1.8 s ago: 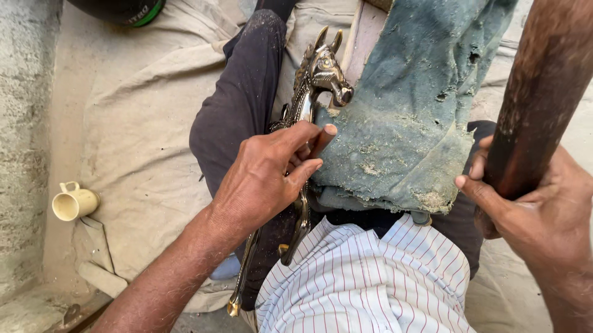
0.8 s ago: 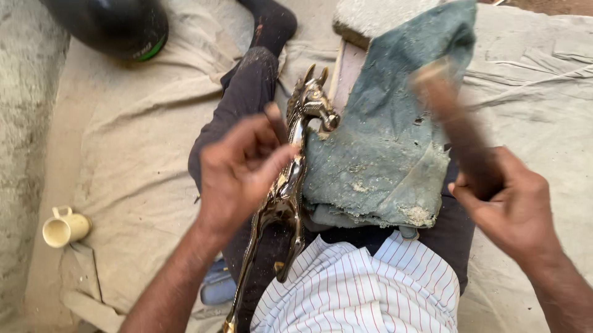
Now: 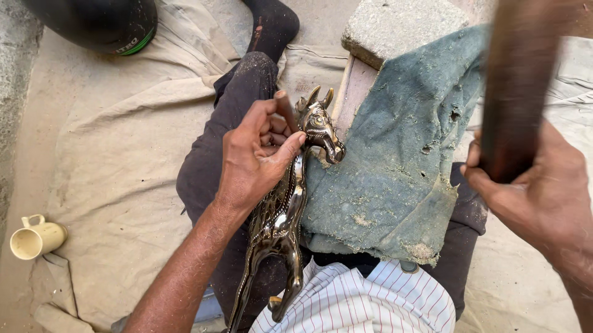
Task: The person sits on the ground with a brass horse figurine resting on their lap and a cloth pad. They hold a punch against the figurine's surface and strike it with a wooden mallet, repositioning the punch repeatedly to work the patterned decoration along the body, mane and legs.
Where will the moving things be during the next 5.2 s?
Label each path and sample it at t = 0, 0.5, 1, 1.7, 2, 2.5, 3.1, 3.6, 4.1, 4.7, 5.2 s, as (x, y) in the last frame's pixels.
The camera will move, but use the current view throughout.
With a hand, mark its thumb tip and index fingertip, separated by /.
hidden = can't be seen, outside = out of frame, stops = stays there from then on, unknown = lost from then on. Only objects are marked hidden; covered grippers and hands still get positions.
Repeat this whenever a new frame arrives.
dark wooden mallet: (519, 83) (409, 110) (415, 106) (514, 41) (526, 59) (509, 54) (404, 111) (403, 101) (409, 91) (398, 82) (399, 103)
small rusty metal punch: (287, 113) (312, 127) (315, 119) (318, 122) (315, 116) (316, 119) (316, 121) (317, 124) (311, 122) stops
left hand: (302, 135)/(291, 106) (315, 147)/(310, 111) (316, 141)/(315, 101) (316, 144)/(314, 106) (314, 141)/(315, 101) (313, 145)/(314, 104) (310, 149)/(313, 108) (313, 148)/(313, 108) (308, 150)/(306, 111) (308, 149)/(302, 114) (305, 151)/(303, 115)
right hand: (470, 171)/(479, 148) (476, 150)/(473, 115) (484, 139)/(482, 102) (478, 121)/(476, 96) (473, 137)/(479, 109) (464, 129)/(471, 109) (464, 145)/(454, 121) (468, 133)/(456, 107) (458, 132)/(456, 99) (462, 114)/(448, 95) (458, 120)/(450, 91)

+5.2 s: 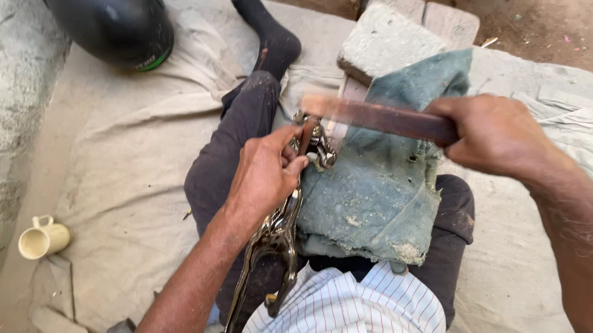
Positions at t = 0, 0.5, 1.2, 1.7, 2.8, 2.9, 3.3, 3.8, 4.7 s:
dark wooden mallet: (389, 120) (411, 87) (380, 74) (428, 73) (375, 108) (376, 72) (440, 60) (473, 86) (481, 149)
small rusty metal punch: (306, 137) (297, 129) (300, 141) (299, 141) (297, 143) (294, 141) (301, 143) (238, 140) (244, 230)
left hand: (303, 160)/(302, 129) (301, 154)/(297, 126) (304, 168)/(297, 146) (300, 167)/(296, 139) (300, 168)/(294, 150) (301, 166)/(294, 149) (303, 170)/(300, 149) (251, 167)/(245, 148) (258, 243)/(249, 225)
right hand: (442, 136)/(435, 110) (440, 160)/(439, 143) (437, 123)/(427, 104) (416, 133)/(413, 103) (453, 124)/(434, 113) (434, 115)/(420, 88) (431, 115)/(432, 88) (430, 165)/(449, 139) (403, 192)/(410, 188)

